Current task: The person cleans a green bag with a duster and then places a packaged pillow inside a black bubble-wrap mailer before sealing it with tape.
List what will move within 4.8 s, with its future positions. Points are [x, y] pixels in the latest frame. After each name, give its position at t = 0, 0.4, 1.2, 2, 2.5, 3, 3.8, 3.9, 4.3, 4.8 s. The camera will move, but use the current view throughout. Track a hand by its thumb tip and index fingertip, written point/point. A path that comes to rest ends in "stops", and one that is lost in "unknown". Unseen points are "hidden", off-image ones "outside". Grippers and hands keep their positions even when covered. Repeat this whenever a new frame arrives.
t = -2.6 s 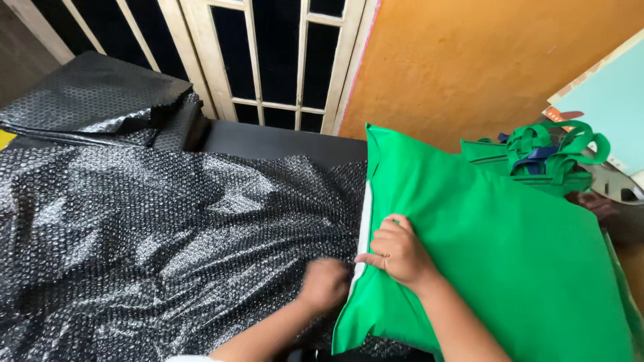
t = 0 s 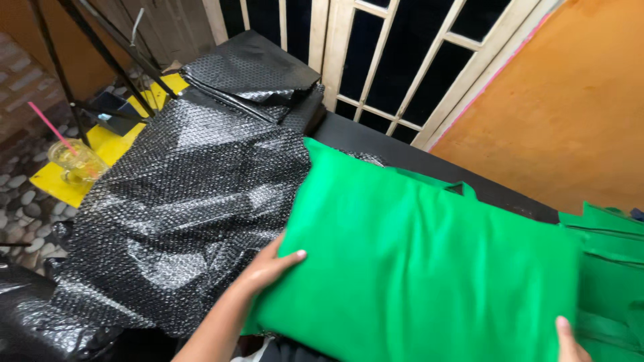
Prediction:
filled green tote bag: [418, 263] [288, 244] [266, 235] [260, 232] [342, 265] [392, 275] [398, 271] [400, 277] [411, 279] [432, 291]
black bubble-wrap sheet: [206, 216] [206, 216] [206, 216] [443, 256] [546, 325] [580, 305] [580, 305] [580, 305] [580, 305] [269, 220]
left hand: [305, 254]/[296, 228] [180, 242]/[177, 222] [167, 225]/[165, 214] [183, 233]/[180, 219] [255, 258]/[247, 245] [309, 252]/[295, 237] [313, 243]/[301, 226] [314, 252]/[309, 238] [326, 253]/[319, 233] [217, 258]/[188, 238]

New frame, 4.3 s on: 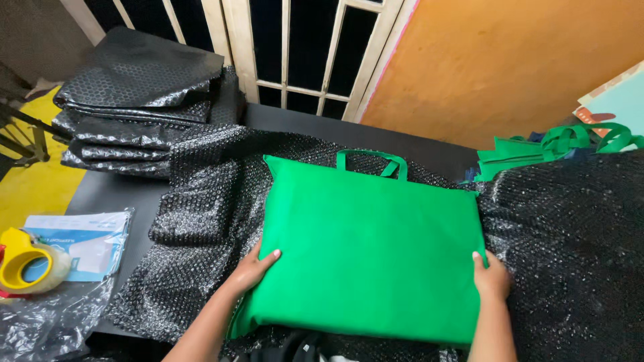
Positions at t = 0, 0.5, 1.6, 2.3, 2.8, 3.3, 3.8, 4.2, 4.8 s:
filled green tote bag: [368, 251] [391, 254] stops
black bubble-wrap sheet: [508, 241] [202, 245] [303, 246] [322, 261] [319, 255] [318, 255] [331, 245] [576, 290] [558, 281]
left hand: [279, 254]/[269, 234] [164, 293]/[122, 283] [299, 356]/[313, 344] [272, 350]/[241, 309] [260, 344]/[248, 314] [257, 354]/[241, 320] [288, 302]/[283, 264] [335, 337]/[335, 280] [368, 330]/[370, 285]
right hand: [478, 253]/[486, 252] [329, 186]/[338, 161] [348, 123]/[331, 128] [322, 225]/[319, 213] [348, 345]/[338, 310] [346, 328]/[335, 297] [334, 329]/[324, 301] [397, 313]/[405, 286] [643, 343]/outside

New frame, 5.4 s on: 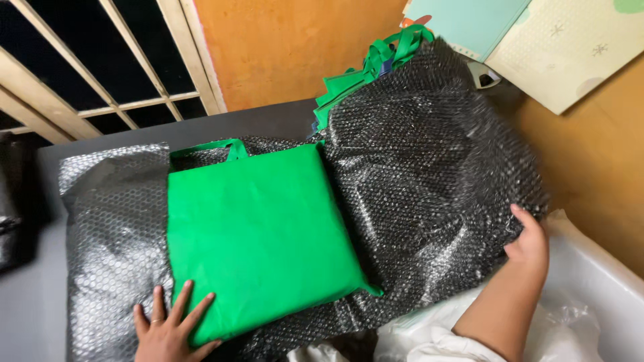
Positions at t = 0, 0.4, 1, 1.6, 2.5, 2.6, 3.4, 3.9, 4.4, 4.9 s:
black bubble-wrap sheet: [413, 191] [290, 230] [231, 256] [223, 255] [224, 231] [222, 230] [219, 231] [216, 257] [213, 259] [206, 259]
left hand: [221, 345]/[209, 295] [174, 300]/[193, 276] [166, 273]/[166, 286] [149, 281]/[149, 288] [157, 291]/[162, 285] [158, 291]/[164, 286] [143, 295]/[150, 276] [162, 320]/[148, 285] [150, 305]/[159, 284] [161, 301]/[155, 304]
right hand: [512, 206]/[511, 198] [286, 326]/[281, 308] outside [359, 292]/[369, 277] [307, 115]/[306, 115] [301, 101]/[300, 102] [162, 329]/[174, 295] [168, 299]/[161, 294] [162, 317]/[163, 308] [203, 352]/[190, 338]

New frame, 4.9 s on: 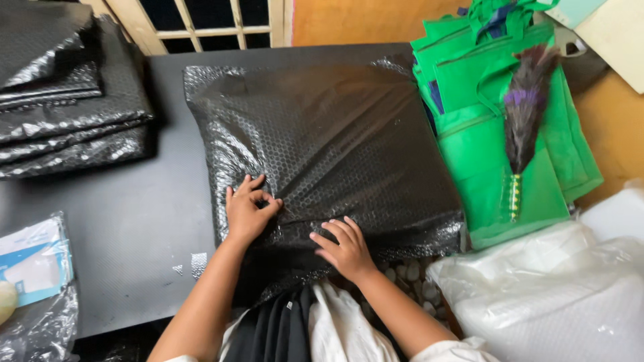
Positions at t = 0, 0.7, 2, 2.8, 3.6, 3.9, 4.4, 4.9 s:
black bubble-wrap sheet: [322, 171] [327, 171] [322, 170] [328, 170] [339, 172] [332, 170] [328, 170] [314, 167]
left hand: [280, 203]/[273, 205] [285, 217]/[278, 221] [310, 278]/[301, 211] [290, 264]/[292, 218] [286, 202]/[280, 195] [286, 203]/[281, 196] [281, 208]/[274, 189] [94, 279]/[79, 269]
right hand: [315, 249]/[311, 234] [325, 262]/[317, 253] [439, 218]/[449, 210] [436, 247]/[451, 210] [353, 256]/[352, 258] [345, 266]/[336, 255] [300, 246]/[288, 215] [303, 242]/[286, 212]

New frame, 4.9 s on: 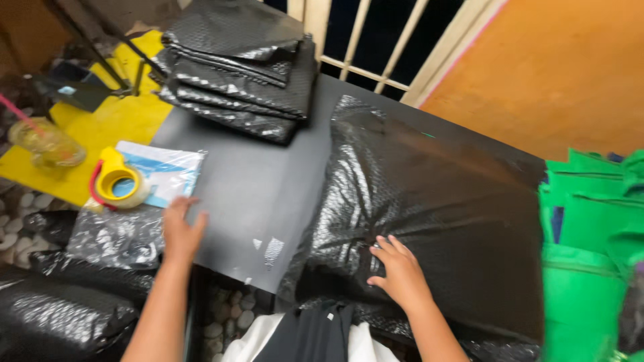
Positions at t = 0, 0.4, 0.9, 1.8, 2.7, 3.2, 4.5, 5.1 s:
yellow tape dispenser: [119, 183] [120, 181] [171, 180] [393, 230] [398, 243] [400, 245] [401, 250] [400, 252]
left hand: [204, 212]/[199, 199] [149, 199]/[131, 195] [171, 213]/[158, 197] [373, 251]/[376, 241] [376, 265]/[368, 256] [377, 268]/[370, 258] [379, 274]/[375, 264] [382, 276]/[375, 265]
right hand: [371, 283]/[371, 248] [372, 286]/[373, 251] [367, 284]/[371, 250] [361, 280]/[381, 259] [460, 229]/[444, 219] [454, 229]/[438, 220] [447, 238]/[444, 236] [448, 248]/[449, 247]

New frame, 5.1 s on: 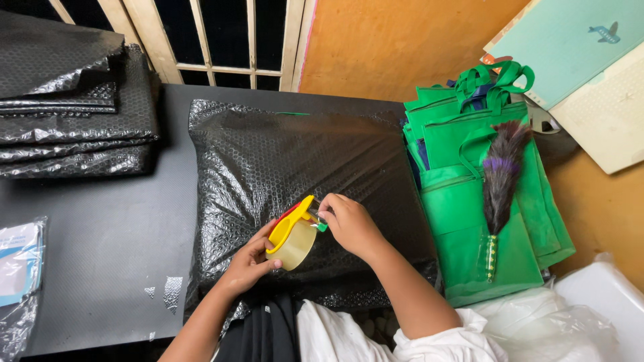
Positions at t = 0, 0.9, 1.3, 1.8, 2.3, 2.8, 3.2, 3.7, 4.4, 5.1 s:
yellow tape dispenser: [294, 234] [291, 234] [292, 242] [288, 242] [261, 231] [285, 249] stops
strip of clear tape: hidden hidden [336, 205] [325, 210] [330, 227] [268, 196] [251, 197] [255, 191] [240, 190] [257, 188]
left hand: [284, 265]/[275, 257] [284, 249]/[275, 250] [280, 260]/[275, 255] [271, 259]/[272, 254] [241, 251]/[260, 245] [264, 269]/[267, 263] stops
right hand: [322, 214]/[323, 212] [321, 227]/[322, 224] [347, 192]/[356, 187] [330, 200]/[334, 198] [341, 223]/[348, 222] [276, 196]/[283, 187] [252, 193]/[260, 190] [260, 190]/[271, 188] [245, 184]/[256, 180] [267, 183]/[275, 183]

